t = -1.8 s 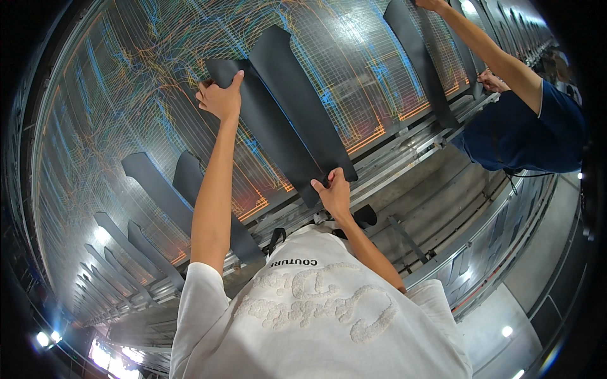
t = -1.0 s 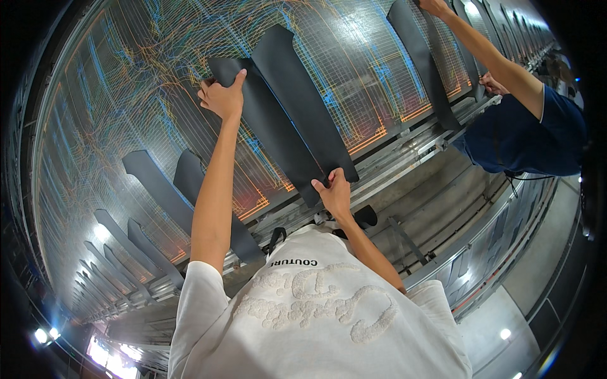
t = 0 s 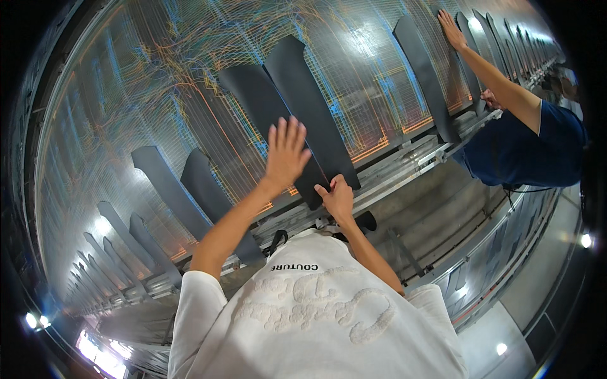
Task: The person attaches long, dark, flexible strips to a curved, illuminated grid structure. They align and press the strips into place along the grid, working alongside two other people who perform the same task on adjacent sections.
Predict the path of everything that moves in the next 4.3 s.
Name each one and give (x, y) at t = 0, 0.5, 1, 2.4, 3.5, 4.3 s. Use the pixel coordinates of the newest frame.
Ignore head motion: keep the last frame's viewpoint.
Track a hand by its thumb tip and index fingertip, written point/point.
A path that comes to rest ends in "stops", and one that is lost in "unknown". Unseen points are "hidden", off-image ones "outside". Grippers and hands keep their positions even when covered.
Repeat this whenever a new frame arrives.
left hand: (309, 150)/(300, 125) (282, 110)/(267, 83) (241, 76)/(219, 66) (227, 74)/(225, 71) (256, 70)/(227, 65) (257, 93)/(255, 88)
right hand: (318, 188)/(333, 188) (338, 192)/(347, 189) (325, 183)/(334, 182) (309, 179)/(325, 178) stops

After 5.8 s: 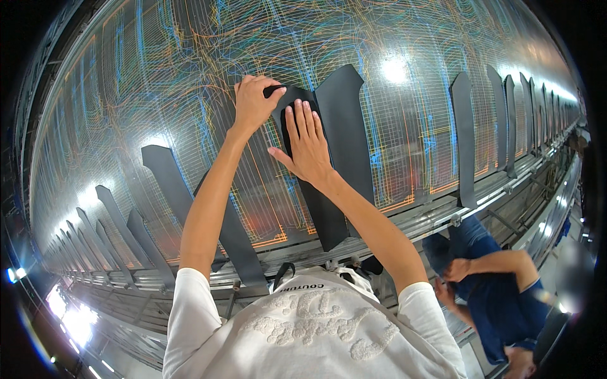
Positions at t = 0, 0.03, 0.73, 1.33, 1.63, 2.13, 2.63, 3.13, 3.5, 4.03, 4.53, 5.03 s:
long dark flexible strip: (232, 232) (232, 232) (232, 232) (232, 232) (232, 232) (232, 232) (232, 232) (232, 232) (232, 232) (232, 232) (279, 266) (242, 198)
left hand: (286, 91)/(277, 87) (286, 91)/(277, 87) (286, 91)/(277, 87) (311, 122)/(302, 96) (330, 204)/(323, 176) (342, 208)/(328, 179) (341, 209)/(327, 180) (341, 207)/(326, 176) (316, 226)/(309, 212) (246, 274)/(240, 274) (277, 338)/(276, 334) (241, 267)/(240, 264)
right hand: (272, 150)/(292, 110) (271, 148)/(292, 107) (269, 139)/(296, 100) (293, 203)/(309, 171) (333, 227)/(330, 212) (325, 97)/(325, 75) (312, 114)/(321, 85) (327, 154)/(327, 126) (354, 216)/(355, 203) (301, 281)/(301, 274) (258, 229)/(246, 229) (195, 140)/(211, 131)

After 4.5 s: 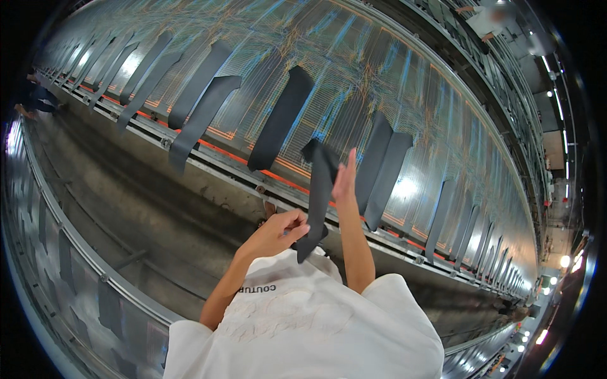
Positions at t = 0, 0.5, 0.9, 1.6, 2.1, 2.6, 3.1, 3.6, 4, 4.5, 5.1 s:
long dark flexible strip: (320, 194) (315, 147) (308, 140) (309, 139) (308, 137) (305, 140) (305, 139) (307, 139) (303, 140) (311, 125) (311, 125)
left hand: (307, 229)/(302, 229) (281, 180)/(278, 179) (276, 172)/(274, 178) (275, 172)/(271, 179) (273, 174)/(270, 180) (275, 173)/(271, 178) (276, 171)/(273, 176) (277, 172)/(274, 177) (279, 171)/(266, 171) (265, 162)/(257, 169) (192, 154)/(178, 157)
right hand: (351, 150)/(328, 152) (338, 96)/(342, 103) (325, 93)/(334, 100) (324, 96)/(337, 101) (322, 96)/(331, 100) (324, 97)/(338, 100) (324, 95)/(337, 98) (324, 96)/(341, 99) (321, 97)/(331, 84) (282, 180)/(289, 157) (230, 130)/(232, 132)

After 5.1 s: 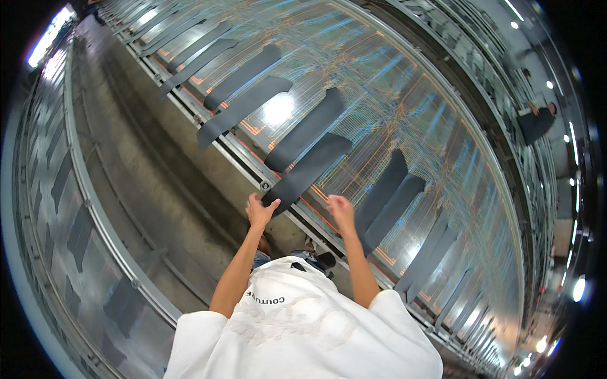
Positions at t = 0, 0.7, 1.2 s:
long dark flexible strip: (306, 171) (333, 174) (328, 149)
left hand: (278, 200)/(258, 195) (291, 196)/(285, 197) (289, 175)/(286, 179)
right hand: (331, 197)/(329, 196) (368, 142)/(368, 140) (354, 124)/(357, 135)

